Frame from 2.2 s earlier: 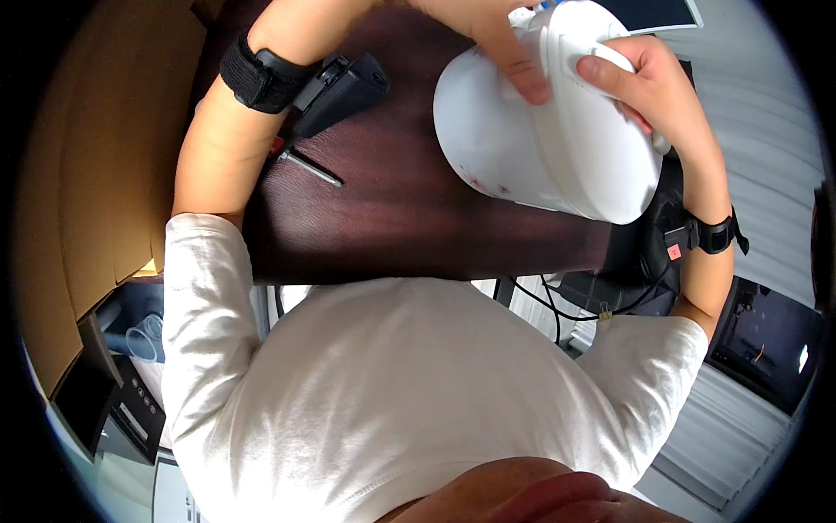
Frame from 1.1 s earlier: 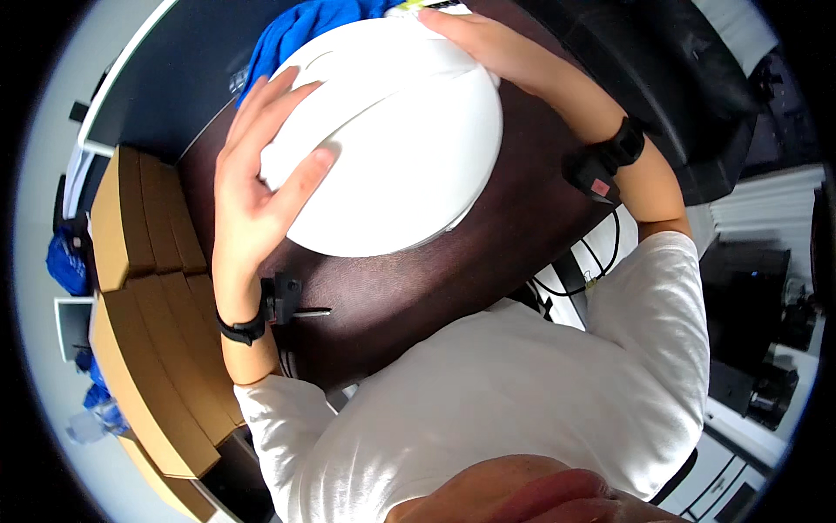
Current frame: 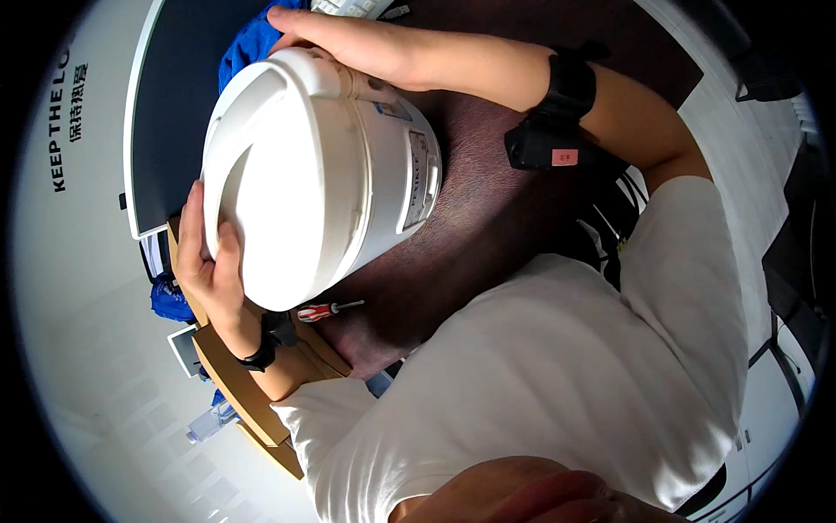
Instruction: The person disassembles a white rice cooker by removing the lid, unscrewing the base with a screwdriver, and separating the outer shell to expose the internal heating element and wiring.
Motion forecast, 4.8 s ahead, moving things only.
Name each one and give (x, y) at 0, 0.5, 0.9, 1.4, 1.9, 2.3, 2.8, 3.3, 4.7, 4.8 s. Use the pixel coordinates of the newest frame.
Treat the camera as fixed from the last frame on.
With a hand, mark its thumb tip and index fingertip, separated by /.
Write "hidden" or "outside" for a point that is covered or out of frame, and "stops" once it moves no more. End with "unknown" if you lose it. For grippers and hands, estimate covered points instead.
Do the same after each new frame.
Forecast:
white rice cooker: (327, 174) (315, 181) (312, 188) (307, 190) (310, 191) (314, 191) (316, 184) (314, 176) (344, 235) (333, 233)
left hand: (221, 222)/(194, 184) (210, 232)/(183, 196) (201, 240)/(174, 209) (194, 243)/(169, 208) (204, 240)/(179, 198) (222, 247)/(199, 198) (229, 243)/(207, 192) (234, 241)/(211, 184) (266, 278)/(214, 218) (292, 279)/(220, 214)
right hand: (262, 26)/(277, 90) (258, 25)/(270, 95) (251, 35)/(262, 104) (252, 36)/(271, 109) (238, 94)/(259, 97) (248, 96)/(262, 98) (138, 101)/(164, 81) (139, 114)/(160, 105) unknown

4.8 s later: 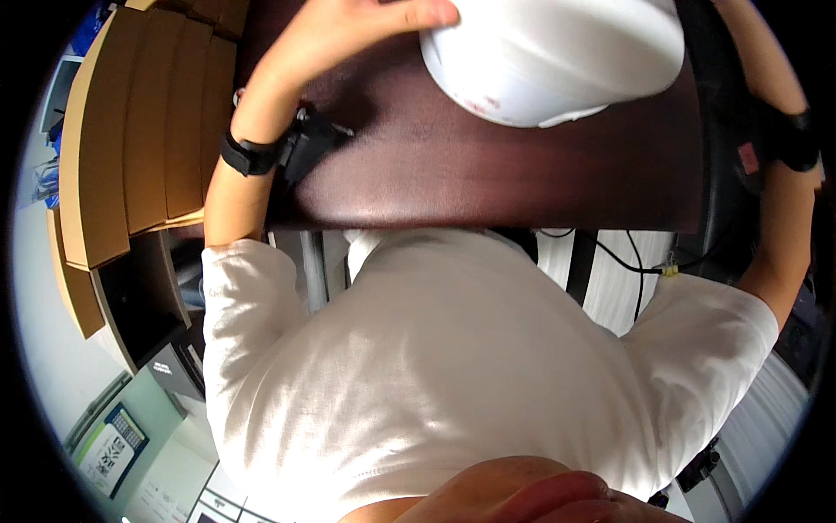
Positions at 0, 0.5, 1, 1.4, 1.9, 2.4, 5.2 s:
white rice cooker: (549, 55) (540, 18) (520, 8) (515, 11) (511, 5) (507, 13) (551, 13)
left hand: (459, 21)/outside (474, 68)/outside stops

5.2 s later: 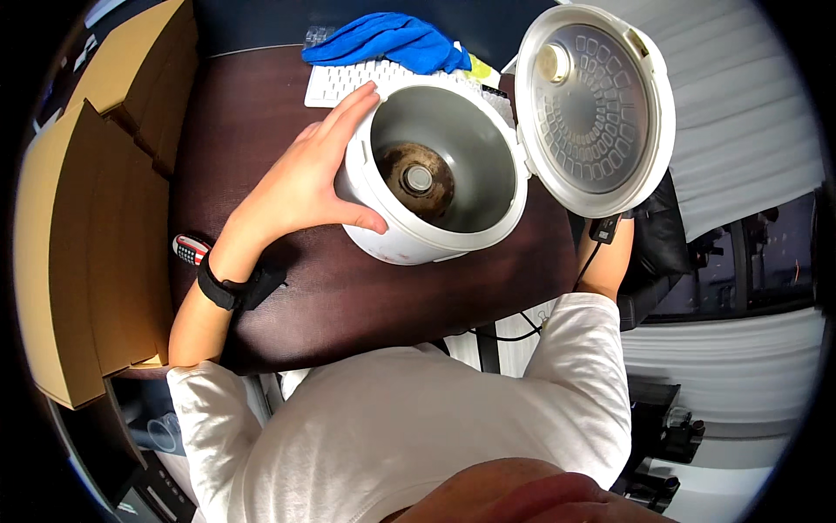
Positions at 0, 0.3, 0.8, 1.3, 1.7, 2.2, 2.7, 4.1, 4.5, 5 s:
white rice cooker: (438, 173) (435, 172) (435, 173) (438, 171) (420, 176) (423, 176) (412, 180) (377, 155) (339, 129) (320, 98)
left hand: (381, 228)/(378, 96) (371, 237)/(372, 100) (376, 230)/(376, 103) (370, 226)/(382, 107) (379, 232)/(399, 139) (408, 268)/(407, 189) (383, 257)/(409, 193) (327, 202)/(333, 149) (223, 127)/(240, 124) (248, 32)/(254, 34)
right hand: (635, 110)/(603, 95) (634, 126)/(603, 108) (630, 133)/(601, 113) (615, 129)/(589, 112) (553, 161)/(518, 137) (496, 169)/(468, 155) (471, 170)/(448, 155) (450, 169)/(421, 170) (429, 156)/(403, 164) (434, 102)/(422, 120)

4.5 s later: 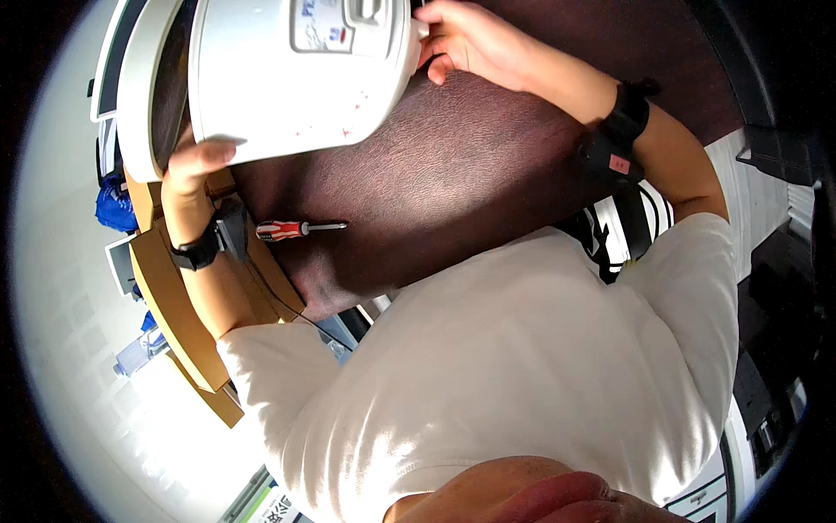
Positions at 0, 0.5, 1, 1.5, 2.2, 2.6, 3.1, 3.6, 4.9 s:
white rice cooker: (294, 68) (246, 73) (257, 80) (256, 92) (279, 89) (270, 88) (276, 92) (282, 87) (260, 114)
left hand: (214, 154)/(235, 127) (160, 105)/(178, 83) (153, 108)/(173, 78) (152, 112)/(171, 81) (174, 112)/(195, 89) (180, 106)/(204, 89) (178, 87)/(211, 77) (176, 89)/(209, 76) (159, 95)/(204, 76)
right hand: (409, 13)/(392, 39) outside outside (346, 138)/(354, 99) (324, 114)/(344, 106) outside/(335, 37) outside/(355, 48) outside/(356, 21) (287, 93)/(254, 108)

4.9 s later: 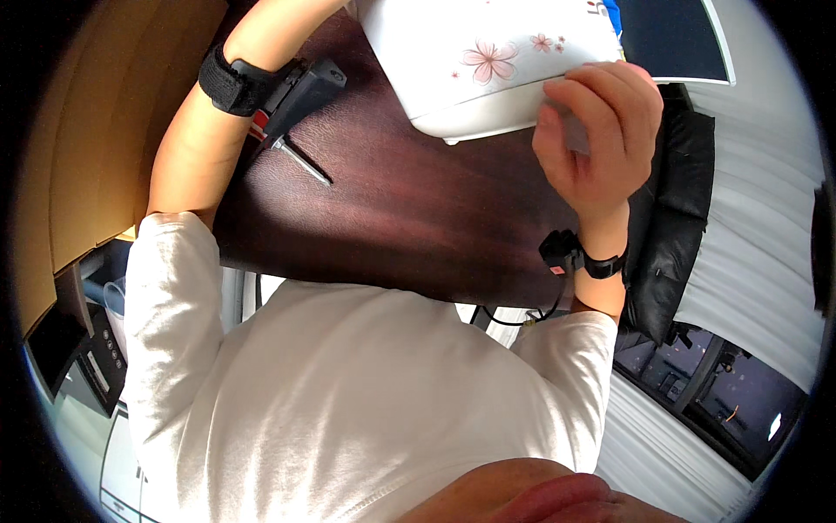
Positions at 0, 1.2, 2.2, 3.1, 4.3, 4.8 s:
white rice cooker: (490, 59) (491, 63) (497, 60) (500, 55) (503, 56) (522, 66)
screwdriver with stars-and-stripes handle: (272, 137) (272, 137) (393, 179) (751, 126) (755, 71) (768, 144)
right hand: (535, 103)/(543, 88) (531, 172)/(540, 179) (411, 192)/(412, 170) (777, 109)/(744, 120) (775, 82)/(745, 87) (758, 130)/(733, 142)

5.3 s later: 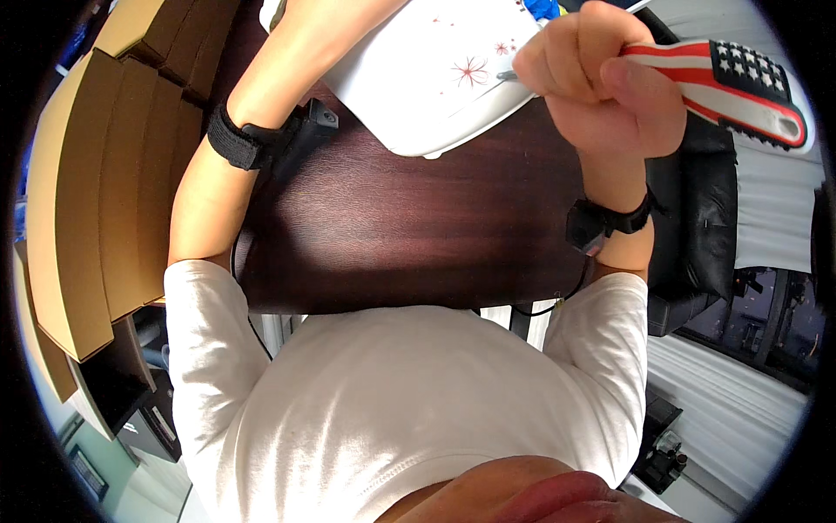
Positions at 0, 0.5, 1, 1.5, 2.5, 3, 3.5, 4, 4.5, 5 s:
white rice cooker: (438, 72) (432, 76) (451, 76) (461, 54) (507, 140) (516, 155) (487, 153) (486, 169) (490, 186) (489, 183)
screwdriver with stars-and-stripes handle: (673, 76) (665, 52) (668, 41) (712, 127) (661, 143) (668, 220) (721, 237) (717, 236) stops
left hand: outside outside outside outside (583, 170)/(574, 110) (559, 240)/(618, 201) (435, 185)/(464, 144) (457, 202)/(520, 129) (447, 202)/(506, 153) (484, 167)/(485, 148)
right hand: (644, 73)/(620, 101) (587, 45)/(591, 69) (623, 38)/(631, 72) (688, 107)/(686, 131) (615, 114)/(623, 118) (629, 175)/(655, 151) (699, 183)/(706, 160) (685, 177)/(700, 167) (701, 198)/(705, 171) (700, 194)/(693, 165)

